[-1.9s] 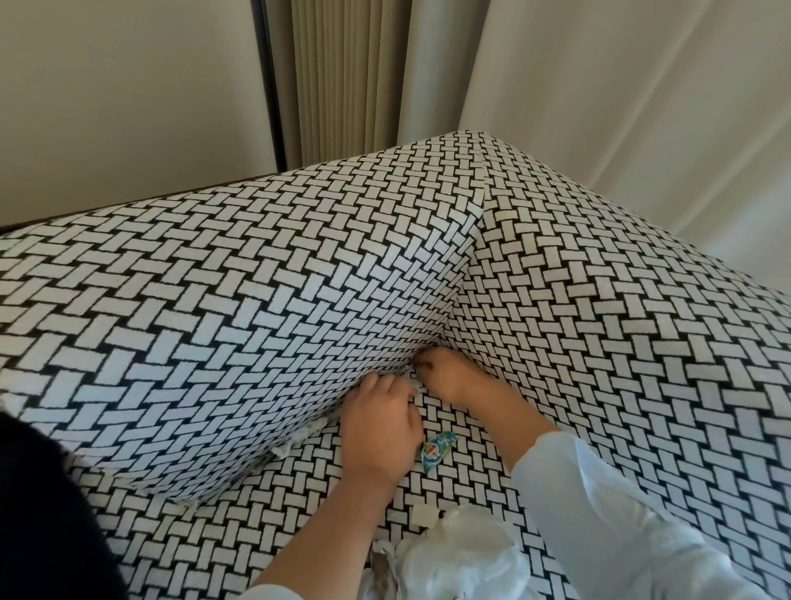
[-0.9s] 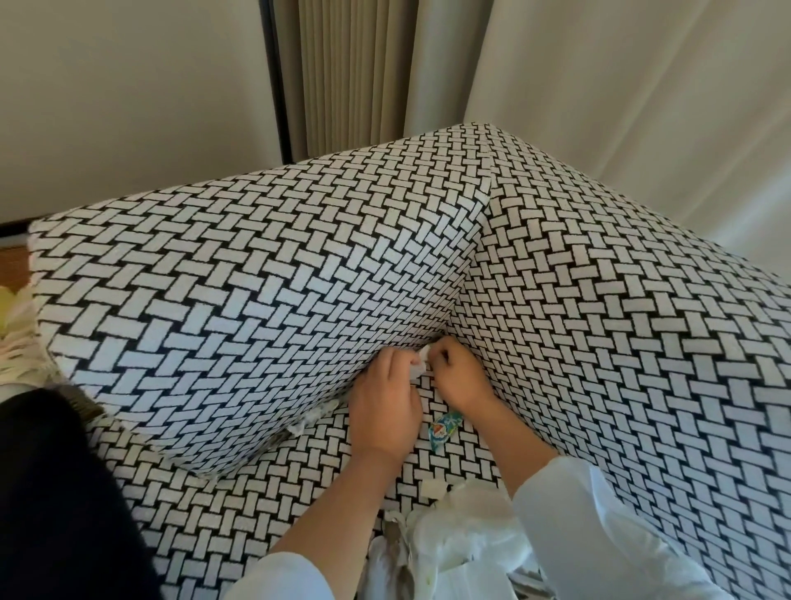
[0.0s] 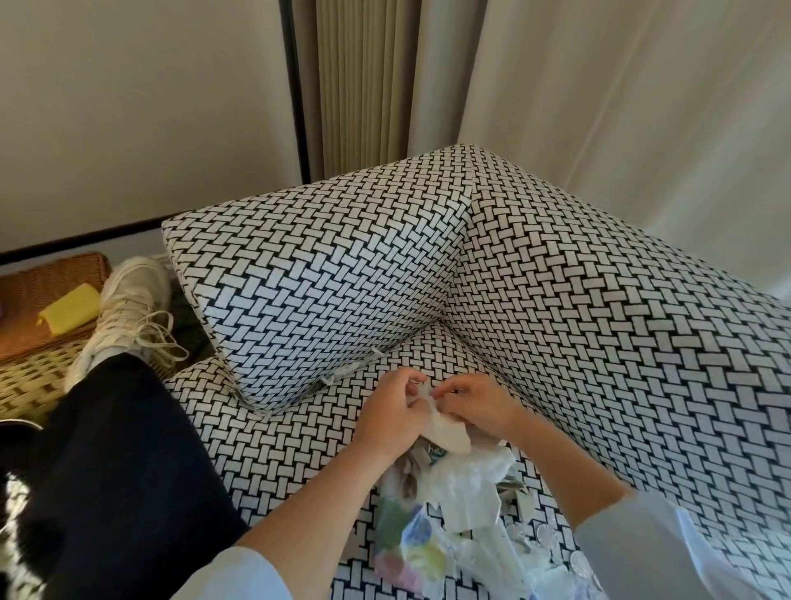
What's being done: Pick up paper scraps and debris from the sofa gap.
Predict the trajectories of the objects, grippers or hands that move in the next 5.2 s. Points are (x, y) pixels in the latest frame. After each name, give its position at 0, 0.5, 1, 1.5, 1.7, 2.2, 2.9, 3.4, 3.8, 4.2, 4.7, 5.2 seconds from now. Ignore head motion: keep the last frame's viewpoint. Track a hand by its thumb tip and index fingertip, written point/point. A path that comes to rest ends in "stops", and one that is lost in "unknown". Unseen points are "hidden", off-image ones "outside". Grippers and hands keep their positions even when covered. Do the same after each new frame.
white tissue sheet: (442, 424) (434, 452) stops
twisted white tissue strip: hidden hidden hidden hidden hidden hidden (386, 334) (383, 343) (383, 383) stops
left hand: (424, 396)/(428, 379) (427, 361)/(426, 341) (424, 361)/(418, 351) (410, 357)/(415, 366) (409, 358)/(413, 367) (404, 353)/(413, 363) (388, 364)/(382, 339) (383, 373)/(371, 335) (355, 383)/(369, 338) (358, 374)/(368, 352) (359, 380)/(372, 365) (357, 379)/(369, 364)
right hand: (438, 403)/(431, 404) (448, 335)/(432, 331) (425, 334)/(414, 335) (419, 338)/(419, 348) (416, 337)/(415, 349) (405, 337)/(410, 344) (393, 337)/(398, 348) (405, 346)/(409, 354) (417, 367)/(433, 382) (385, 353)/(383, 359) (377, 349)/(373, 348) (362, 354)/(365, 348)

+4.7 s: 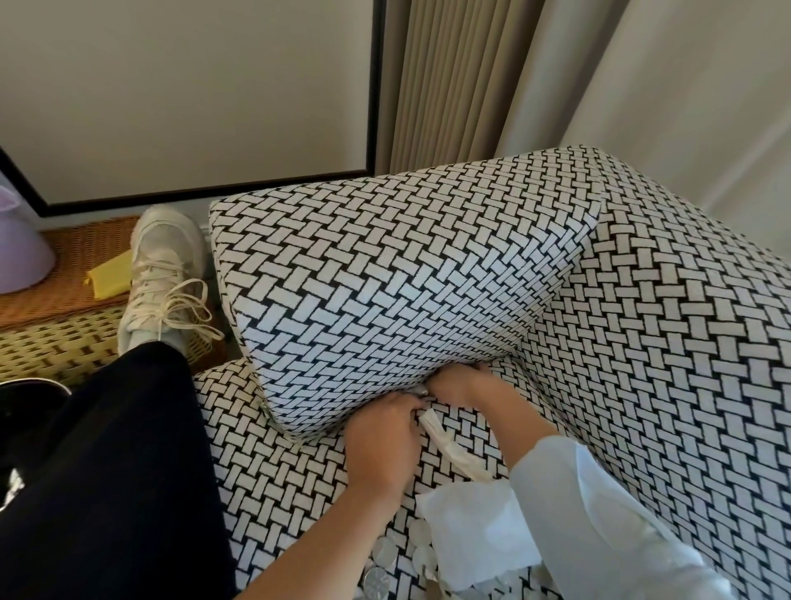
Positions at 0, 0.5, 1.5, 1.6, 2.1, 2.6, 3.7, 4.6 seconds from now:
folded white tissue wad: hidden hidden (400, 438) (399, 477) (394, 548) stops
crumpled white tissue: hidden hidden hidden hidden (399, 411) hidden (421, 487) (421, 487)
left hand: (408, 419)/(426, 403) (407, 418)/(424, 402) (401, 446)/(406, 394) (399, 445)/(399, 388) (395, 441)/(390, 403) (390, 440)/(385, 398) (400, 437)/(406, 401) (396, 426)/(406, 429)
right hand: (431, 380)/(425, 374) (415, 383)/(416, 373) (427, 394)/(419, 396) (432, 401)/(424, 412) (394, 401)/(410, 424) (386, 400)/(407, 395) (428, 391)/(420, 399) (405, 391)/(412, 384)

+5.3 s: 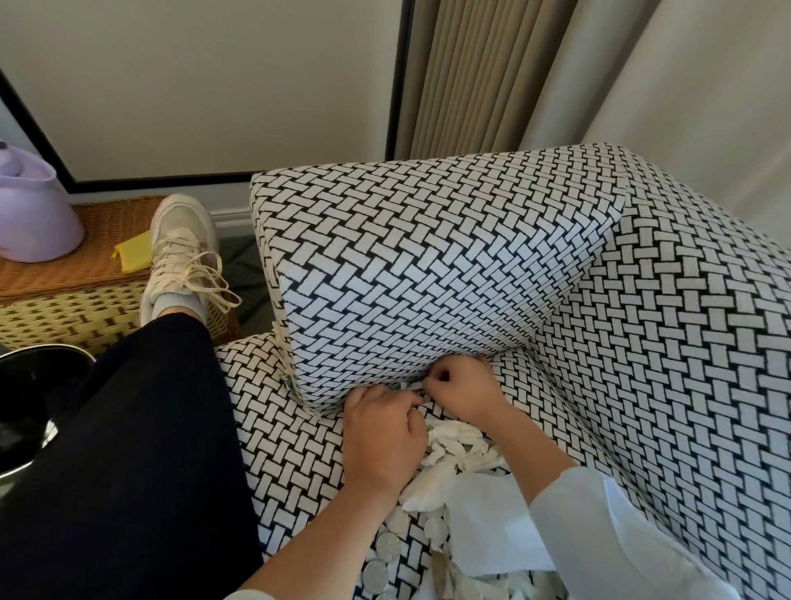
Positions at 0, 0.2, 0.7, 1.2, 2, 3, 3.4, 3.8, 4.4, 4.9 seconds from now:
small white and brown paper scrap: (418, 386) (417, 385) (424, 381) (463, 514) stops
left hand: (407, 407)/(421, 403) (407, 407)/(420, 405) (398, 411)/(407, 385) (401, 410)/(408, 380) (399, 423)/(386, 379) (381, 426)/(405, 435) (353, 430)/(363, 401) (366, 429)/(359, 388) (369, 423)/(367, 387) (366, 424)/(369, 393)
right hand: (426, 381)/(434, 394) (423, 388)/(420, 385) (437, 375)/(428, 377) (432, 382)/(419, 384) (423, 383)/(414, 391) (432, 442)/(413, 455) (409, 396)/(390, 384) (394, 386)/(392, 390) (383, 389)/(386, 384) (386, 389)/(390, 410)

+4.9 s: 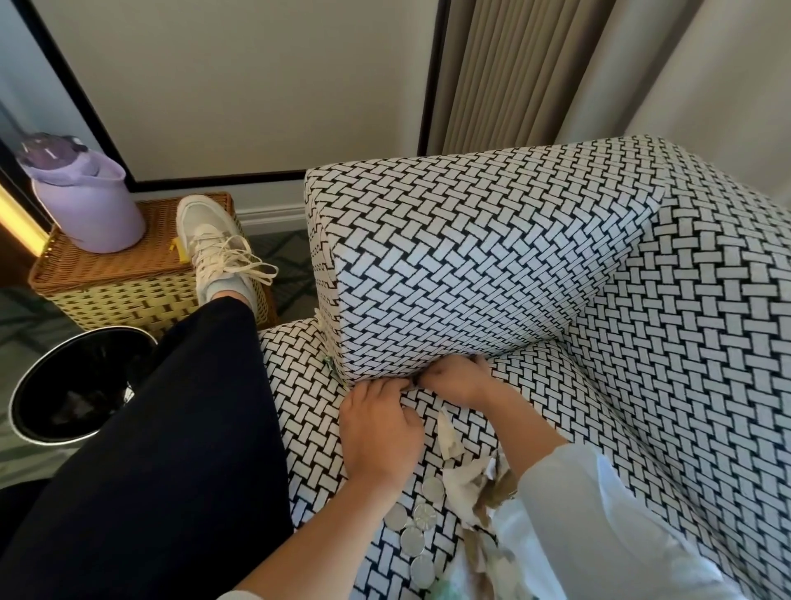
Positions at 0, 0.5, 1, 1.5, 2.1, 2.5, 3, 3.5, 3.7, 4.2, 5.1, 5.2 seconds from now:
torn brown cardboard scrap: hidden hidden hidden (408, 384) (402, 390) (413, 387) (432, 421) (422, 484) stops
left hand: (402, 404)/(405, 377) (403, 405)/(405, 370) (403, 405)/(410, 387) (400, 407)/(406, 383) (398, 394)/(401, 378) (404, 385)/(411, 371) (410, 379)/(418, 392) (377, 403)/(381, 376) (378, 400)/(384, 378) (376, 397)/(386, 383) (364, 410)/(384, 393) (353, 414)/(372, 391)
right hand: (420, 374)/(424, 395) (418, 373)/(417, 382) (417, 373)/(412, 387) (422, 374)/(408, 384) (424, 384)/(413, 392) (437, 384)/(433, 401) (456, 399)/(444, 401) (419, 383)/(403, 371) (417, 385)/(403, 382) (405, 386)/(402, 390) (397, 394)/(398, 384) (395, 395)/(397, 382)

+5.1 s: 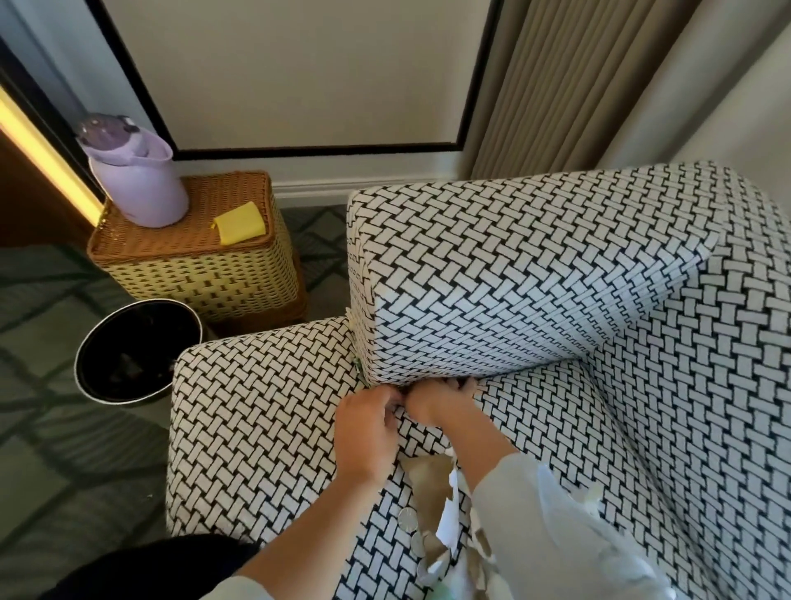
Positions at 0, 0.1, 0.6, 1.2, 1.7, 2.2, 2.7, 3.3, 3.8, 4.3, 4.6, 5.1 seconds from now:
torn white paper with pink and blue print: hidden hidden hidden hidden (393, 402) (390, 424) (412, 530) (401, 539) (380, 523) stops
left hand: (386, 414)/(406, 401) (376, 417)/(395, 399) (383, 414)/(381, 395) (382, 408)/(384, 398) (383, 415)/(398, 396) (375, 421)/(393, 406) (377, 460)/(379, 473) (321, 416)/(348, 396) (329, 349)/(347, 340) (349, 328)/(345, 297) (350, 315)/(349, 315) (346, 331)/(351, 340)
right hand: (417, 399)/(419, 386) (416, 400)/(418, 384) (420, 393)/(405, 374) (421, 395)/(403, 377) (410, 405)/(382, 392) (396, 417)/(393, 427) (396, 415)/(394, 457) (332, 430)/(366, 377) (347, 380)/(361, 388) (360, 366)/(355, 395) (364, 366)/(357, 394) (363, 374)/(354, 391)

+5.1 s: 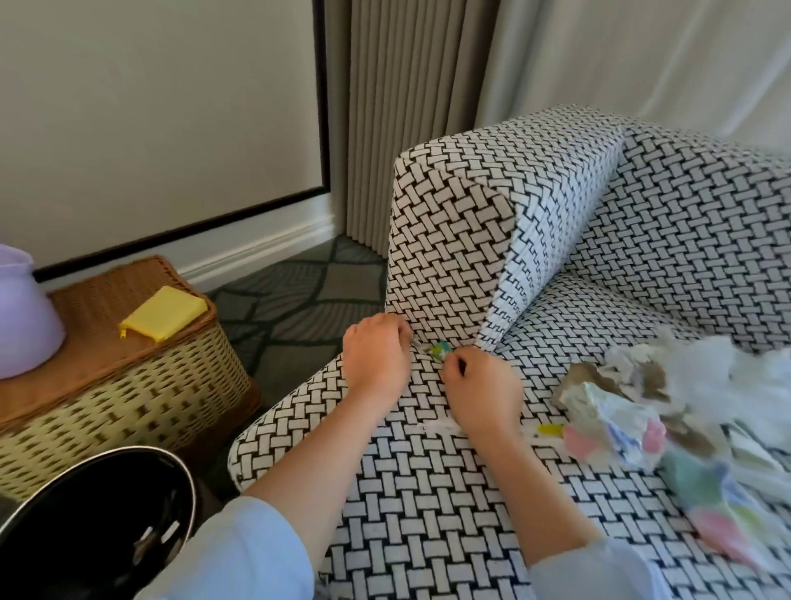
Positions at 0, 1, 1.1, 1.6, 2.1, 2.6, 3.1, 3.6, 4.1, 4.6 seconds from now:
small green candy wrapper: (440, 351) (534, 462) stops
white paper with red patches and green lettering: hidden (429, 350) (432, 349) (528, 381) (646, 440) stops
left hand: (403, 328)/(411, 335) (411, 322)/(418, 329) (412, 323)/(420, 328) (421, 343)/(439, 339) (431, 350)/(430, 354) (426, 349)/(424, 370) (420, 339)/(413, 361) (422, 343)/(420, 346) (422, 345)/(416, 364) (416, 364)/(410, 368)
right hand: (451, 352)/(451, 375) (430, 369)/(423, 349) (432, 369)/(437, 383) (526, 357)/(542, 390) (477, 373)/(441, 358) (451, 365)/(451, 374) (456, 360)/(456, 377) (455, 358)/(447, 374) (439, 359)/(450, 376) (444, 373)/(440, 377)

